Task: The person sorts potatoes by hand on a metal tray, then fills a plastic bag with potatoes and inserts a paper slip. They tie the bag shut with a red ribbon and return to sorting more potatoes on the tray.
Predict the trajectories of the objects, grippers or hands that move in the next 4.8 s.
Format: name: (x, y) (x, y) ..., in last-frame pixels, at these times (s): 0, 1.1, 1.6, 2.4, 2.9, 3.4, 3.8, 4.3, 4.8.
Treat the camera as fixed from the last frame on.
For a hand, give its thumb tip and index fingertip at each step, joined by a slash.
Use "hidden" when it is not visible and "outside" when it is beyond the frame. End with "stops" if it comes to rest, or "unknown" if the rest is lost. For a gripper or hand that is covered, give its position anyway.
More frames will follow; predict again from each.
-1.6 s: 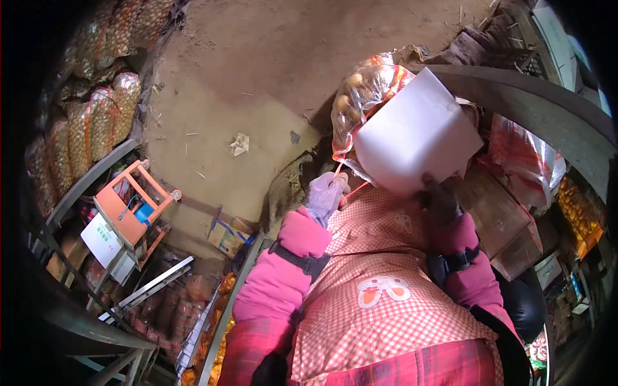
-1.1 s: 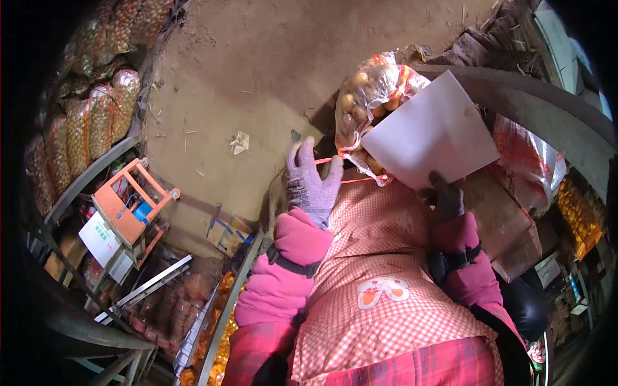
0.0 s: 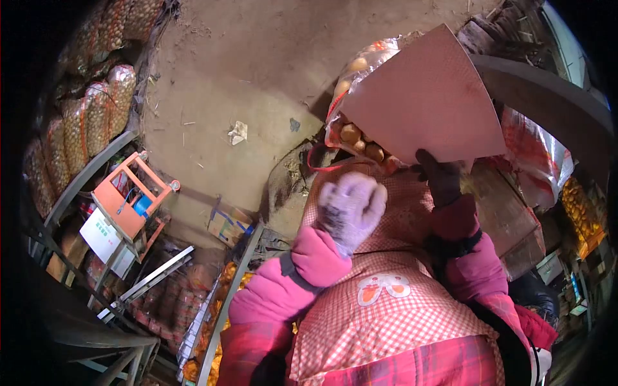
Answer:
white paper sheet: (425, 101) (426, 122) (388, 142) (397, 124) (395, 130) (401, 129) (396, 133) (405, 137) (399, 132)
clear plastic bag of potatoes: (365, 101) (375, 98) (389, 104) (407, 92) (407, 92) (401, 82) (399, 75) (402, 78) (408, 88)
red drawstring ribbon: (317, 162) (337, 178) (338, 190) (397, 164) (381, 158) (398, 142) (399, 134) (399, 130) (408, 135)
left hand: (377, 183)/(369, 177) (372, 182)/(373, 187) (370, 185)/(373, 191) (430, 158)/(435, 128) (414, 152)/(422, 125) (422, 124)/(424, 113) (425, 123)/(431, 103) (431, 130)/(436, 100) (435, 122)/(446, 111)
right hand: (419, 153)/(419, 149) (394, 174)/(392, 165) (391, 174)/(389, 164) (391, 162)/(388, 156) (459, 119)/(464, 110) (470, 103)/(465, 98) (445, 80)/(445, 56) (454, 88)/(457, 76) (462, 115)/(463, 97)

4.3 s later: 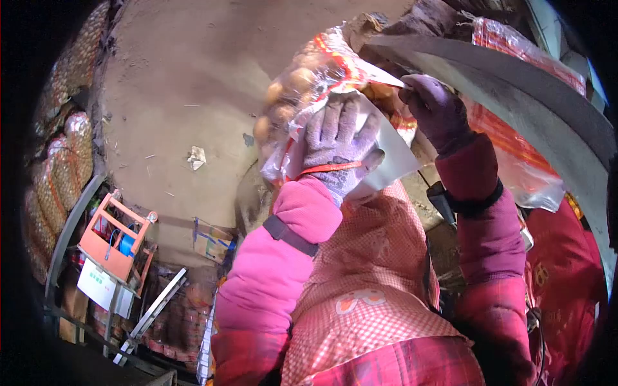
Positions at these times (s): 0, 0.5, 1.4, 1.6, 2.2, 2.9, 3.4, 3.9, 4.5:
white paper sheet: (355, 150) (350, 148) (329, 140) (321, 146) (336, 145) stops
clear plastic bag of potatoes: (323, 101) (337, 109) (335, 106) (329, 115) (338, 132) (334, 132) (297, 174) (302, 150) (320, 161)
red drawstring ribbon: (331, 168) (342, 175) (345, 173) (363, 182) (345, 217) (346, 206) (300, 243) (289, 239) (344, 217)
left hand: (376, 156)/(377, 116) (378, 149)/(392, 130) (379, 142)/(385, 123) (354, 187)/(358, 169) (328, 197)/(336, 178) (309, 180)/(335, 166) (287, 243)/(314, 243) (315, 284)/(321, 309) (356, 219)/(352, 214)
right hand: (401, 95)/(404, 78) (417, 126)/(416, 101) (397, 159)/(410, 159) (370, 226)/(379, 221) (361, 239)/(361, 234) (368, 193)/(375, 175) (388, 224)/(385, 238) (297, 199)/(303, 204) (363, 245)/(346, 224)

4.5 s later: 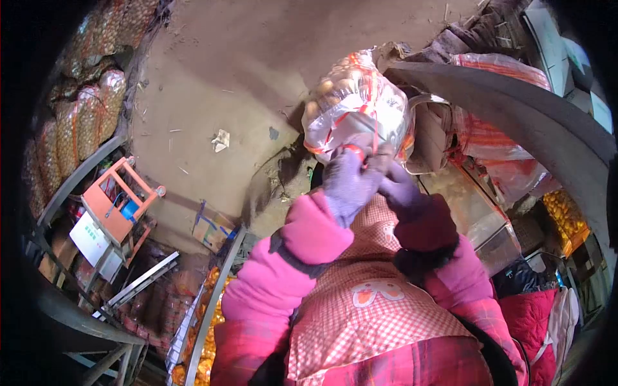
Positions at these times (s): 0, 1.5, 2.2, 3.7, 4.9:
red drawstring ribbon: (365, 151) (363, 161) (377, 158) (357, 153) (366, 153)
left hand: (373, 149)/(369, 152) (361, 191)/(361, 180) (371, 153)/(369, 142) (351, 149)/(362, 148) (355, 174)/(360, 163)
right hand: (375, 171)/(365, 158) (356, 187)/(355, 169) (379, 156)/(384, 133) (364, 173)/(355, 160) (384, 155)/(374, 161)

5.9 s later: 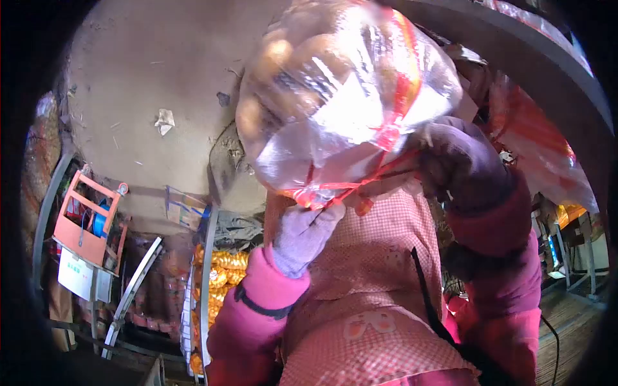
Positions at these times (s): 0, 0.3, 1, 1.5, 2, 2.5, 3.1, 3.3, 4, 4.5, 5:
white paper sheet: (348, 154) (355, 151) (355, 151) (343, 168) (357, 140) stops
clear plastic bag of potatoes: (346, 101) (348, 89) (345, 131) (336, 100) (360, 78) (356, 83) (359, 83) (362, 87) (356, 89) (359, 90) (361, 92)
red drawstring ribbon: (362, 183) (375, 203) (376, 282) (343, 191) (396, 196) (405, 193) (409, 196) (414, 205) (381, 213) (391, 207) (378, 216)
left hand: (337, 221)/(331, 231) (338, 249)/(340, 246) (383, 308)/(394, 289) (349, 227)/(338, 242) (389, 236)/(393, 221) (367, 212)/(396, 176) (397, 197)/(383, 207) (398, 224)/(394, 206) (401, 215)/(390, 208) (388, 206)/(390, 200) (384, 217)/(385, 208)
right hand: (429, 140)/(419, 157) (434, 260)/(439, 243) (441, 266)/(408, 271) (405, 115)/(396, 138) (374, 208)/(360, 197) (389, 210)/(375, 208) (437, 241)/(453, 227) (417, 270)/(418, 256) (419, 212)/(413, 199) (396, 223)/(387, 222) (386, 214)/(371, 191)

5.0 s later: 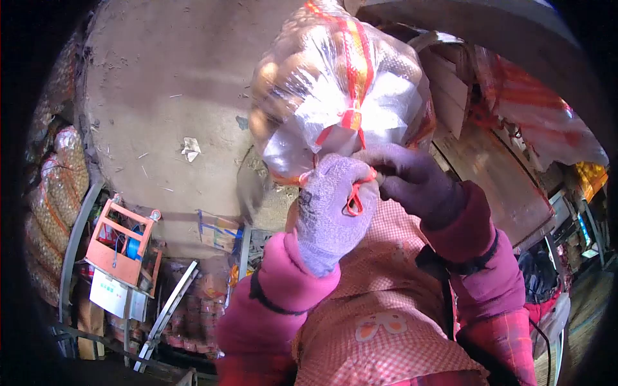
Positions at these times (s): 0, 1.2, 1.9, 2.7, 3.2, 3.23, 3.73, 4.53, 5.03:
clear plastic bag of potatoes: (340, 90) (338, 98) (356, 81) (392, 142) (392, 142) (392, 142) (392, 142) hidden hidden
red drawstring ribbon: (362, 183) (362, 159) (359, 163) (359, 163) (359, 163) (359, 163) hidden hidden hidden
left hand: (369, 185)/(367, 175) (345, 196)/(337, 196) (363, 196)/(342, 167) (349, 272)/(346, 259) (343, 261)/(327, 239) (354, 261)/(339, 240) (459, 269)/(459, 256) (462, 306)/(463, 301) (452, 322)/(455, 322)
right hand: (370, 181)/(352, 163) (387, 116)/(380, 121) (439, 153)/(426, 147) (446, 253)/(445, 259) (423, 286)/(418, 292) (424, 290)/(420, 297) (391, 305)/(390, 304) (396, 312)/(396, 313) (384, 309)/(384, 310)

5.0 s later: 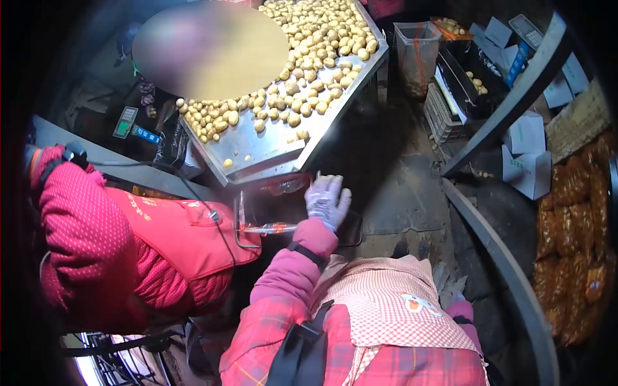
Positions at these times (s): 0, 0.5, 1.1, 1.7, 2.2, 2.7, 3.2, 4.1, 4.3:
handful of yellow potatoes: hidden hidden hidden hidden hidden hidden hidden (240, 122) (242, 93)
left hand: (347, 191)/(340, 178) (321, 146)/(302, 129) (317, 145)/(298, 125) (318, 144)/(298, 127) (313, 105)/(293, 102) (307, 105)/(290, 105) (305, 104)/(288, 106) stops
right hand: (455, 286)/(453, 291) (444, 184)/(444, 184) (333, 86)/(330, 75) (310, 61)/(303, 55) (275, 62)/(270, 59) (262, 72)/(257, 74) (251, 92)/(247, 96) (244, 122)/(232, 126) (233, 86)/(232, 97)

